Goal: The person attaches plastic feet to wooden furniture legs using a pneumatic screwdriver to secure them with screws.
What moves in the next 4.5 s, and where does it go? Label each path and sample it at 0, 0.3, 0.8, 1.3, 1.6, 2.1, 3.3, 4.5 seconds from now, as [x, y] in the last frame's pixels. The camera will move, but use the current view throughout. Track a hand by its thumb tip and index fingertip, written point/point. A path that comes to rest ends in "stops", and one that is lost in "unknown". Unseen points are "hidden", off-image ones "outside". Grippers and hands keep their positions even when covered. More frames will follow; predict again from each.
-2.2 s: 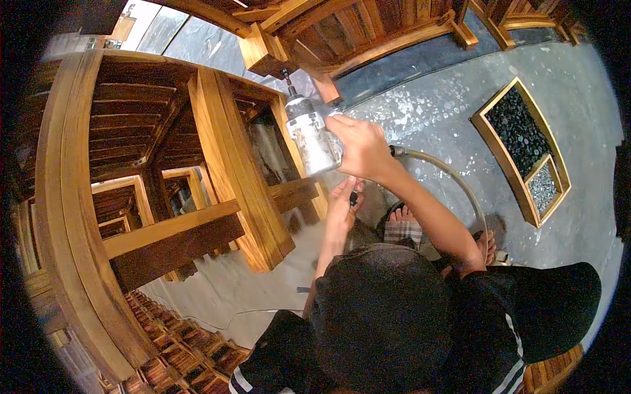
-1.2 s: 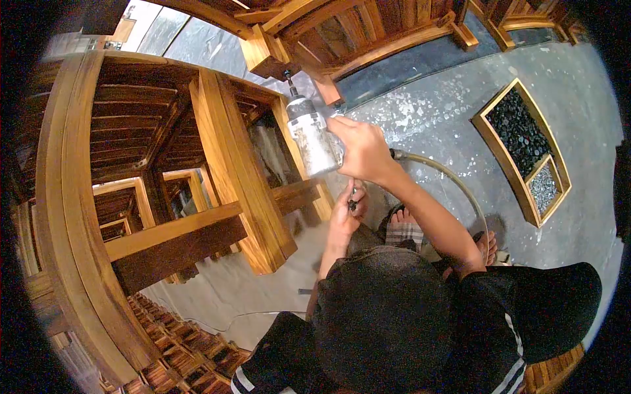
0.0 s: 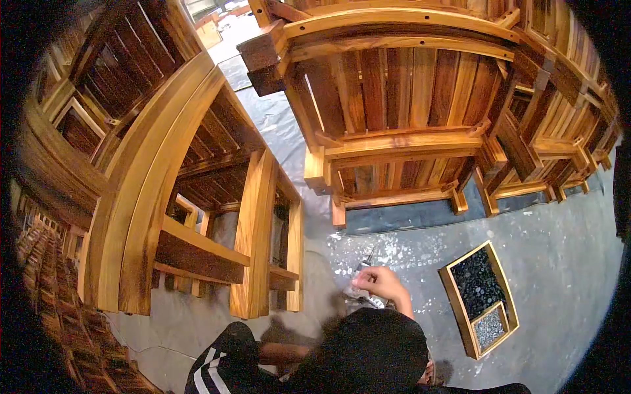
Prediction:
silver pneumatic screwdriver with air hose: [361, 279] [361, 279] [361, 279] [361, 279] [361, 279] [363, 280] [335, 261] [347, 258]
left hand: [343, 323]/[344, 324] [343, 325]/[344, 326] [344, 327]/[345, 328] [345, 328]/[346, 329] [346, 329]/[347, 330] [358, 315]/[362, 314] [320, 199]/[328, 209] [325, 226]/[333, 227]
right hand: [355, 283]/[361, 284] [396, 262]/[370, 282] [385, 261]/[349, 265] [391, 258]/[359, 263] [391, 259]/[362, 263] [375, 290]/[383, 278] [341, 281]/[347, 262] [352, 275]/[355, 261]

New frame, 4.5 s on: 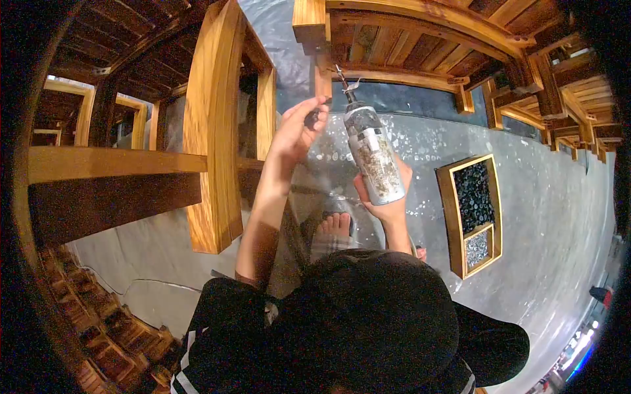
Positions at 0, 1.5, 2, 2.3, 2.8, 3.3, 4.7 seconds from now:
silver pneumatic screwdriver with air hose: [373, 155] [345, 151] [324, 131] [322, 129] [322, 128] [315, 128] [312, 120]
black plastic foot: [312, 118] [302, 85] [301, 71] [302, 69] [299, 68] hidden hidden
left hand: [314, 100]/[324, 101] [305, 54]/[321, 60] [310, 38]/[328, 46] [310, 35]/[331, 45] [307, 34]/[330, 42] [307, 115]/[320, 116] [327, 215]/[331, 206]
right hand: [359, 173]/[366, 154] [341, 170]/[356, 155] [328, 150]/[346, 137] [327, 151]/[343, 135] [325, 148]/[340, 132] [317, 154]/[332, 125] [301, 143]/[322, 123]

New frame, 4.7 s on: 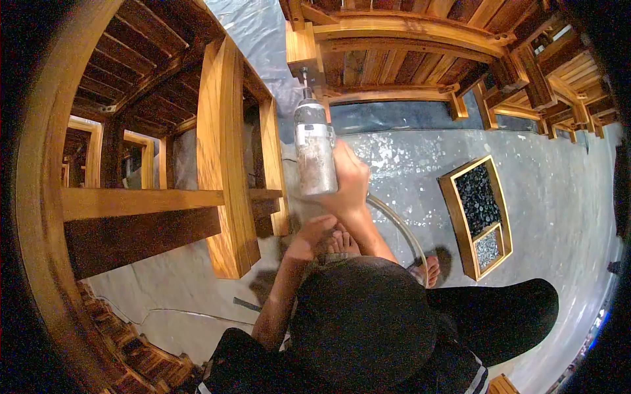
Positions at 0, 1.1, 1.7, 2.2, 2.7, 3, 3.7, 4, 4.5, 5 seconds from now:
silver pneumatic screwdriver with air hose: [314, 150] [347, 165] [402, 131] [412, 135] [437, 147] [432, 149] [405, 143] [406, 141] [378, 87] [338, 25]
black plastic foot: hidden hidden hidden hidden hidden [315, 52] [295, 43] [292, 41] outside outside
left hand: [337, 235]/[341, 226] [287, 51]/[313, 63] outside [330, 174]/[343, 176] [312, 57]/[336, 59] [305, 12]/[330, 16] outside/[324, 2] outside/[329, 3] outside outside
right hand: [307, 171]/[324, 151] [343, 186]/[350, 156] [376, 167]/[385, 120] [374, 168]/[395, 131] [397, 179]/[401, 150] [394, 178]/[398, 149] [375, 185]/[383, 137] [376, 183]/[385, 135] [363, 130]/[361, 59] [325, 69]/outside

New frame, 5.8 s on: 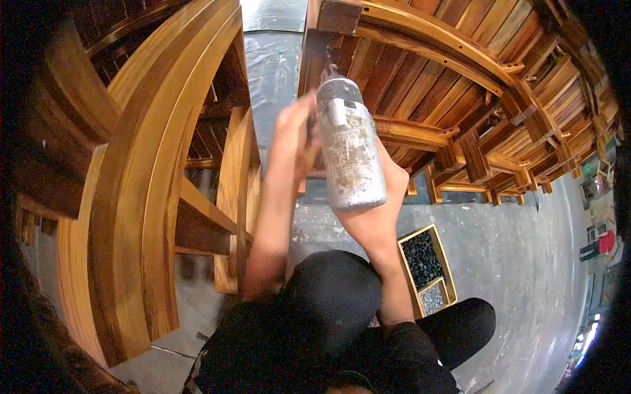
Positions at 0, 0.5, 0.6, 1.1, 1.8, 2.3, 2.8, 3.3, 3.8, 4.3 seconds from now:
silver pneumatic screwdriver with air hose: [350, 144] [346, 145] [354, 143] [351, 141] [347, 133] [347, 132] [391, 187] [393, 191] [407, 196] [402, 198]
left hand: [314, 100]/[328, 94] [326, 257]/[335, 254] [326, 258]/[335, 254] [333, 234]/[339, 240] [324, 246]/[326, 240] [321, 238]/[326, 241] [326, 72]/[344, 86] [350, 73]/[362, 94] [309, 241]/[314, 240] [310, 249]/[313, 249]
right hand: [334, 166]/[348, 129] [334, 167]/[347, 130] [336, 166]/[348, 128] [333, 165]/[346, 125] [335, 156]/[345, 116] [331, 151]/[344, 113] [369, 212]/[378, 180] [374, 212]/[379, 191] [388, 209]/[391, 199] [382, 215]/[386, 206]

